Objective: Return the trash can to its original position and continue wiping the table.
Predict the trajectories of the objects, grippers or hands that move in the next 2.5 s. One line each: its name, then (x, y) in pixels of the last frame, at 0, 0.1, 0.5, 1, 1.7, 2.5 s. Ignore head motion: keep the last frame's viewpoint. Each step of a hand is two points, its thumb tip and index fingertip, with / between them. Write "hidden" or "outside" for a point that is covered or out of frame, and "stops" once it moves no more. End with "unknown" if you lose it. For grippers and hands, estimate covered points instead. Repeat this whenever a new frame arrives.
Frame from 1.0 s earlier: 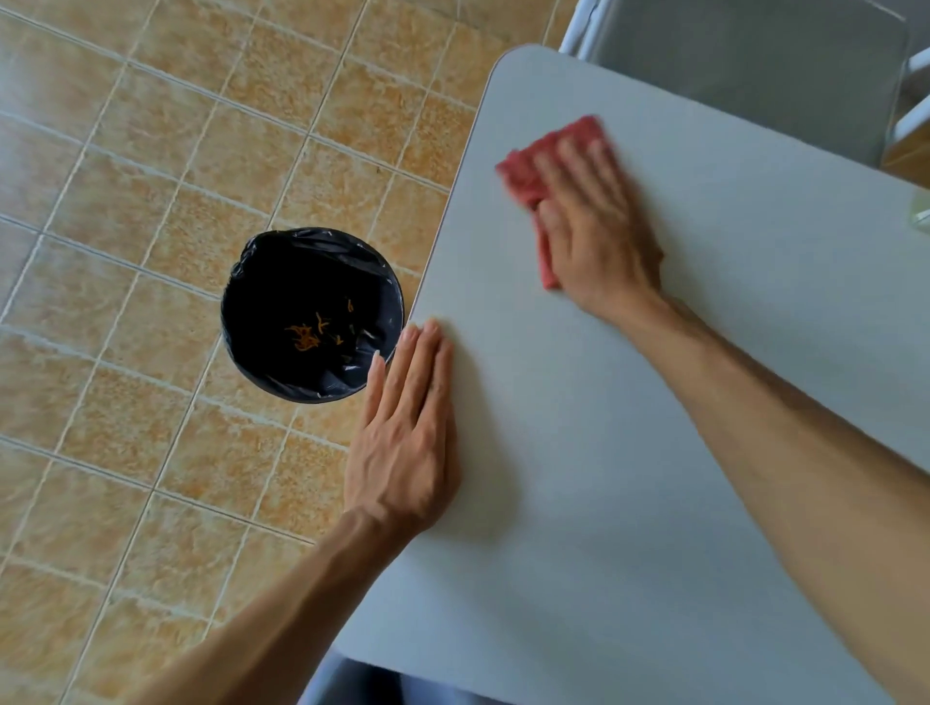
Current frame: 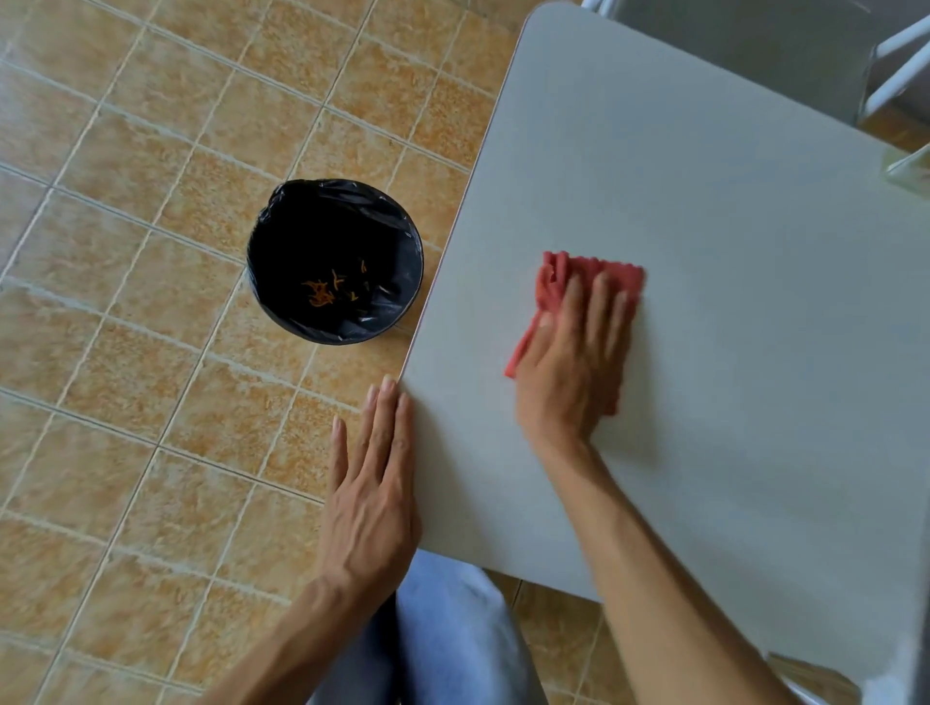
red cleaning cloth: (581, 327) (503, 354) (574, 386) (503, 447) (664, 491) (885, 603)
left hand: (386, 490)/(395, 397) (393, 483)/(395, 398) (375, 475)/(373, 411) (329, 489)/(320, 426) (538, 467)/(528, 406) (824, 610)/(814, 546)
right hand: (553, 312)/(580, 279) (464, 353)/(488, 310) (547, 370)/(575, 338) (464, 450)/(488, 401) (649, 500)/(669, 461) (875, 609)/(888, 564)

